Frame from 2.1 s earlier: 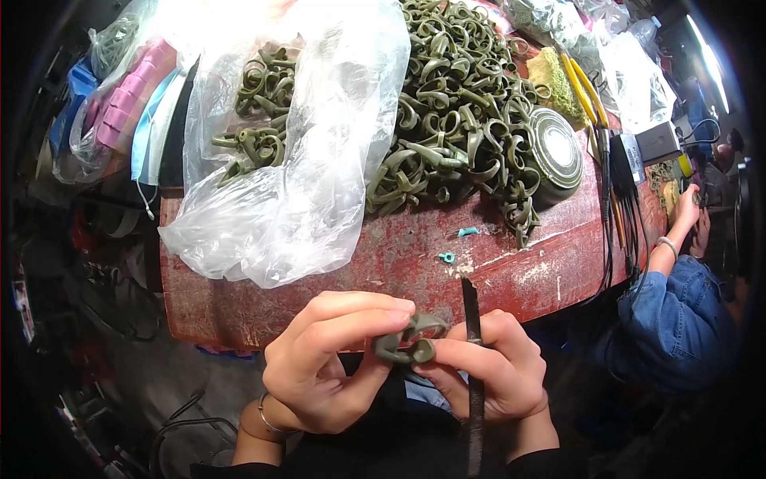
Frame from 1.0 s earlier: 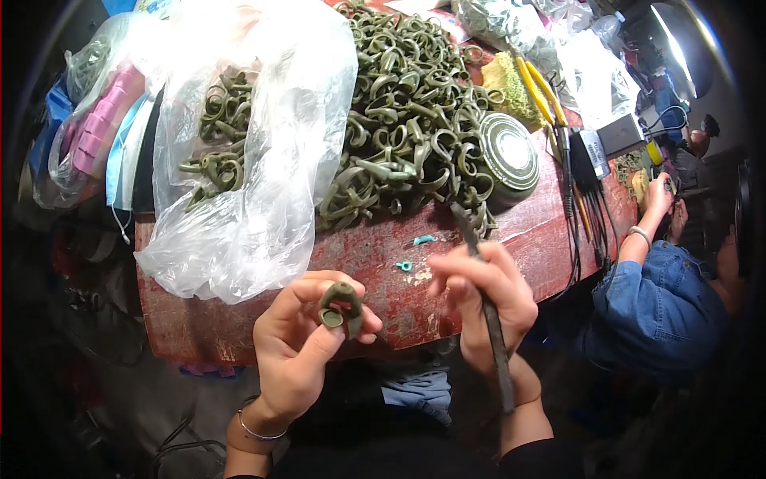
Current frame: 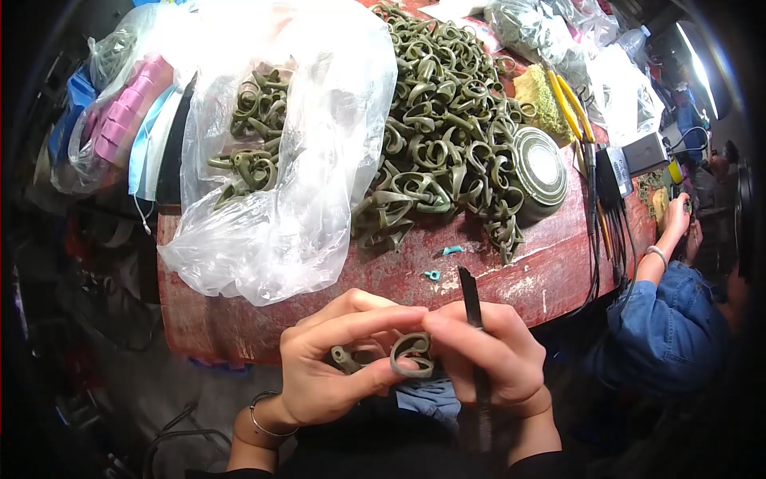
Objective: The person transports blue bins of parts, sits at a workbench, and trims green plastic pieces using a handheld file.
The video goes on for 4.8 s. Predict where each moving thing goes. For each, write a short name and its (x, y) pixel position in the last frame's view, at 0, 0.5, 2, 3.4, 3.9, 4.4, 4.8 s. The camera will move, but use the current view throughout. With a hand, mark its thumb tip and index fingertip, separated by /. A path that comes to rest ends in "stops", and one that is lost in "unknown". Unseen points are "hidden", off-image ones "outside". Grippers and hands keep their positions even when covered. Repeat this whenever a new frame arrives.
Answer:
dark flat metal file blade: (481, 359) (523, 387) (510, 390) (513, 399) (525, 350) (539, 309) (527, 385)
olive green looped plastic piece: (348, 359) (345, 365) (351, 353) (362, 371) (365, 364) stops
olive green looped plastic piece: (412, 356) (404, 364) (401, 347) (426, 359) (420, 353) (420, 352) (425, 344)
left hand: (412, 359)/(416, 310) (410, 370)/(419, 328) (407, 362)/(383, 330) (439, 376)/(400, 344) (433, 381)/(417, 326) (430, 381)/(425, 332) (427, 369)/(418, 322)
right hand: (434, 338)/(438, 308) (496, 417)/(465, 376) (469, 406)/(451, 368) (443, 396)/(458, 376) (465, 338)/(467, 322) (520, 302)/(478, 294) (464, 390)/(463, 359)

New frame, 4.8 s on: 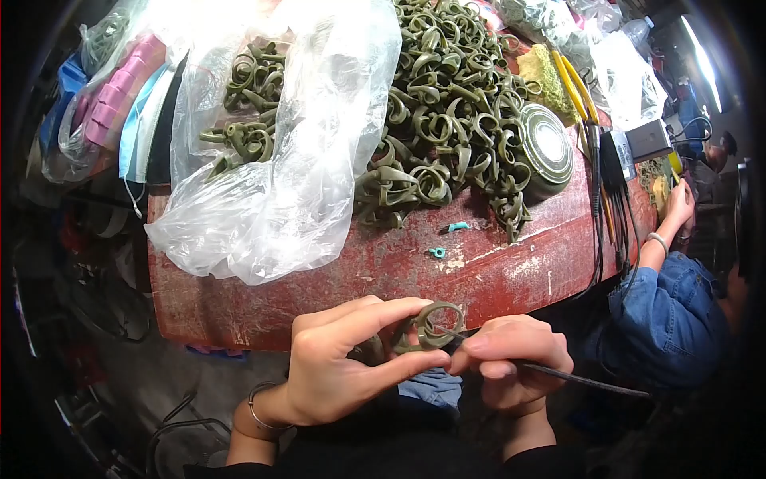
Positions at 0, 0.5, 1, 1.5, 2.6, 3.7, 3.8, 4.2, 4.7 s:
dark flat metal file blade: (545, 370) (535, 375) (528, 383) (526, 384) (491, 417) (547, 376) (548, 373) (540, 324) (509, 355)
olive green looped plastic piece: (370, 350) (364, 363) (364, 360) (367, 373) hidden (365, 358) (365, 360) hidden hidden
olive green looped plastic piece: (432, 327) (423, 346) (427, 338) (422, 341) (425, 332) (427, 350) (428, 351) (445, 375) (442, 340)
left hand: (434, 354)/(425, 302) (430, 371)/(424, 323) (432, 363)/(423, 311) (428, 364)/(415, 312) (415, 357)/(410, 305) (426, 378)/(437, 329) (426, 383)/(433, 337) (436, 393)/(456, 343) (407, 342)/(438, 309)
right hand: (478, 376)/(476, 343) (446, 370)/(450, 340) (481, 374)/(486, 340) (478, 374)/(489, 342) (430, 380)/(437, 365) (492, 394)/(479, 359) (499, 391)/(483, 358) (461, 332)/(459, 315) (455, 345)/(466, 319)

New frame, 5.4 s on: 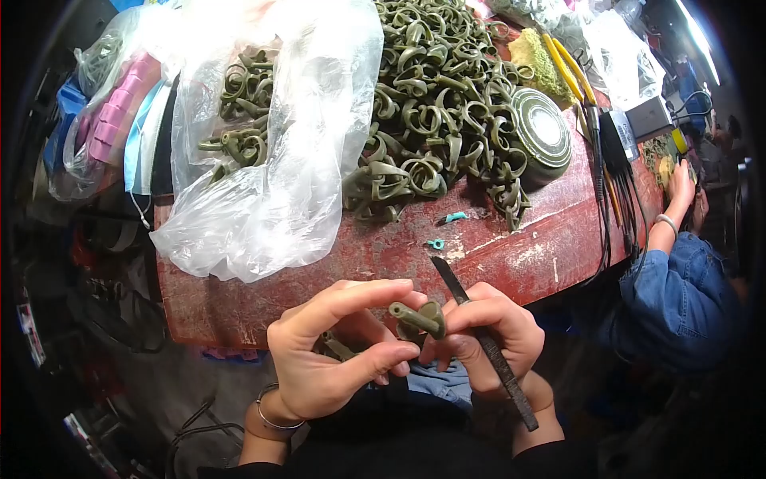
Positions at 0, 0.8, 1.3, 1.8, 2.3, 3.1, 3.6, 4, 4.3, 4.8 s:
dark flat metal file blade: (486, 341) (470, 305) (475, 310) (485, 332) (497, 343) (340, 385) (388, 368) (360, 371) (362, 413) (362, 407)
olive green looped plastic piece: (419, 320) (335, 331) (346, 317) (365, 369) (369, 370) (326, 373) (294, 372) hidden hidden hidden
left hand: (404, 344)/(399, 284) (395, 341)/(379, 324) (404, 308)/(385, 283) (430, 340)/(427, 322) (431, 339)/(433, 321) (186, 365)/(247, 341) (367, 347)/(385, 307) (374, 383)/(380, 365) (412, 399)/(410, 389) (404, 396)/(407, 384)
right hand: (434, 342)/(442, 322) (477, 312)/(457, 311) (484, 311)/(463, 314) (457, 340)/(448, 328) (456, 347)/(449, 330) (474, 320)/(476, 268) (401, 386)/(381, 376) (444, 358)/(431, 342) (458, 362)/(442, 354) (442, 365)/(440, 354)

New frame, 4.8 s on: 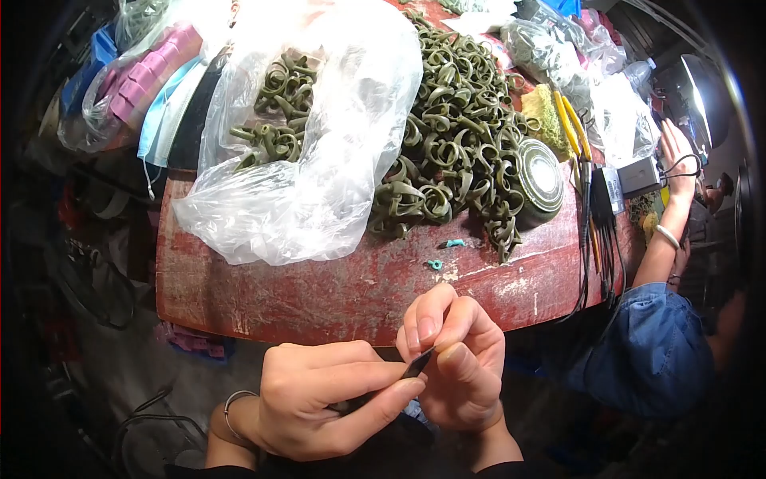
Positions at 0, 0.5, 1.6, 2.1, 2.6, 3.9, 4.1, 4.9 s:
dark flat metal file blade: (365, 398) (363, 403) (370, 403) (362, 396) (356, 406) (371, 405) (347, 398) (472, 318)
left hand: (406, 389)/(410, 378) (411, 386)/(414, 368) (413, 382)/(420, 360) (410, 383)/(407, 374) (403, 380)/(401, 378) (403, 380)/(403, 373) (394, 373)/(390, 364) (488, 282)/(479, 303)
right hand: (455, 352)/(447, 348) (453, 358)/(450, 352) (438, 366)/(440, 359) (425, 361)/(434, 340) (444, 357)/(470, 318) (419, 374)/(456, 352) (430, 360)/(460, 335) (451, 343)/(459, 325)

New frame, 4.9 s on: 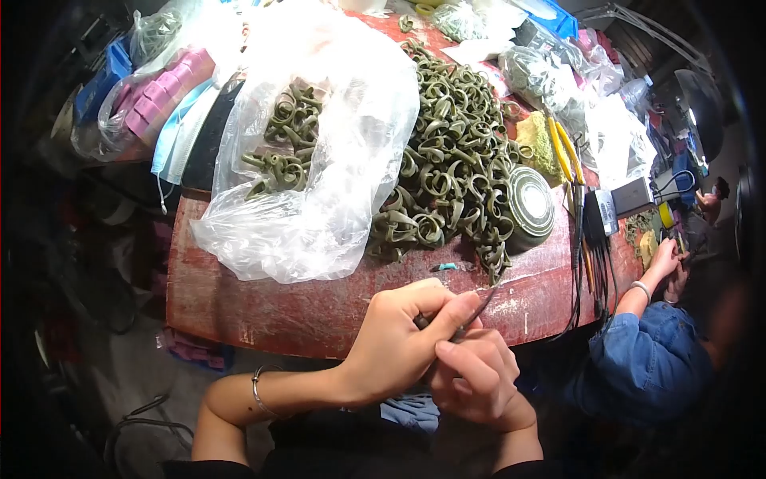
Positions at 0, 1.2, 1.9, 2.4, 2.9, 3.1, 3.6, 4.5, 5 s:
dark flat metal file blade: (457, 334) (529, 338) (508, 364) (496, 347) (471, 348) (468, 351) (468, 355) (513, 394) (504, 386)
olive green looped plastic piece: hidden hidden (401, 321) (392, 333) (419, 324) (416, 334) (419, 341) (421, 357) (419, 344)
left hand: (472, 302)/(465, 321) (401, 232)/(402, 216) (399, 321)/(415, 289) (402, 322)/(410, 309) (404, 340)/(416, 291) (401, 346)/(413, 297) (402, 350)/(411, 305) (397, 361)/(396, 327) (386, 352)/(404, 308)
right hand: (438, 357)/(443, 339) (488, 311)/(475, 304) (464, 370)/(459, 339) (456, 357)/(444, 332) (418, 346)/(433, 318) (413, 356)/(429, 325) (416, 355)/(429, 328) (470, 410)/(471, 373) (458, 402)/(455, 376)

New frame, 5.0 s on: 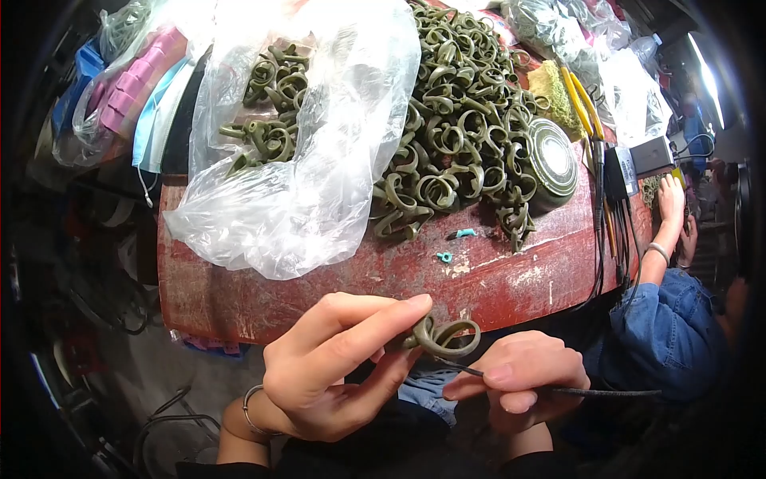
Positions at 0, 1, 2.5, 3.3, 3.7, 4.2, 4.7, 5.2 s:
dark flat metal file blade: (545, 389) (547, 387) (541, 404) (521, 418) (508, 423) (486, 420) (539, 421) (521, 432)
olive green looped plastic piece: (440, 338) (441, 355) (442, 346) (430, 381) (422, 377) (433, 365) (429, 371) (430, 372)
left hand: (400, 347)/(420, 296) (432, 358)/(437, 322) (413, 350)/(425, 313) (408, 384)/(386, 368) (406, 387)/(377, 369) (410, 377)/(394, 361) (408, 373)/(390, 366) (406, 380)/(390, 369)
right hand: (489, 410)/(486, 377) (483, 408)/(480, 374) (481, 421)/(490, 381) (460, 441)/(474, 396) (443, 437)/(471, 394) (432, 406)/(469, 386) (459, 433)/(474, 396) (443, 431)/(468, 386)

